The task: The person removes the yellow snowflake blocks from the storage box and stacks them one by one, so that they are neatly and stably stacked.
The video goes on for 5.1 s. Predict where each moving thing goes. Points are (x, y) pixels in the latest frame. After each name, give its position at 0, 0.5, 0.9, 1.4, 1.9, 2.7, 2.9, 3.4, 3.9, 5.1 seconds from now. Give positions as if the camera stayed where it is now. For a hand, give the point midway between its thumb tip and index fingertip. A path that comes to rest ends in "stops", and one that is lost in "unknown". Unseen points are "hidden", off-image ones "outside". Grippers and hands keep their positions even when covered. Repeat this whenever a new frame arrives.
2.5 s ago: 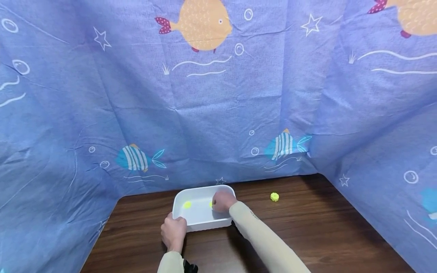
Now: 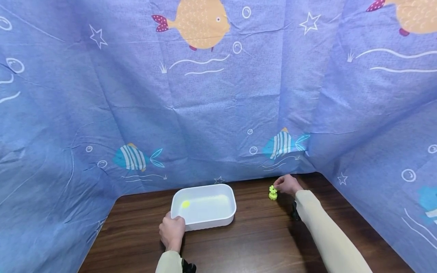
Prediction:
yellow snowflake block: (186, 204) (186, 204) (186, 204) (186, 204) (186, 204) (186, 204) (186, 204) (186, 204) (186, 204) (200, 205)
right hand: (276, 189) (277, 192) (277, 192) (278, 193) (277, 194) (277, 194) (278, 192) (255, 179) (204, 195) (202, 210)

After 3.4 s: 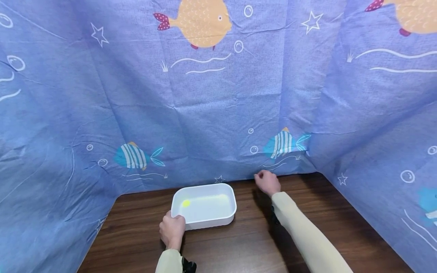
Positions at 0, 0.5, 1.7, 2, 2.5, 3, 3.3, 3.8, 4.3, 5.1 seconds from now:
yellow snowflake block: (186, 202) (186, 202) (200, 204) (201, 205) (201, 208) (210, 187) (240, 172) (270, 184) (274, 191) hidden
right hand: (256, 178) (204, 194) (202, 209) (203, 210) (203, 211) (211, 187) (242, 172) (274, 184) (278, 191) unknown

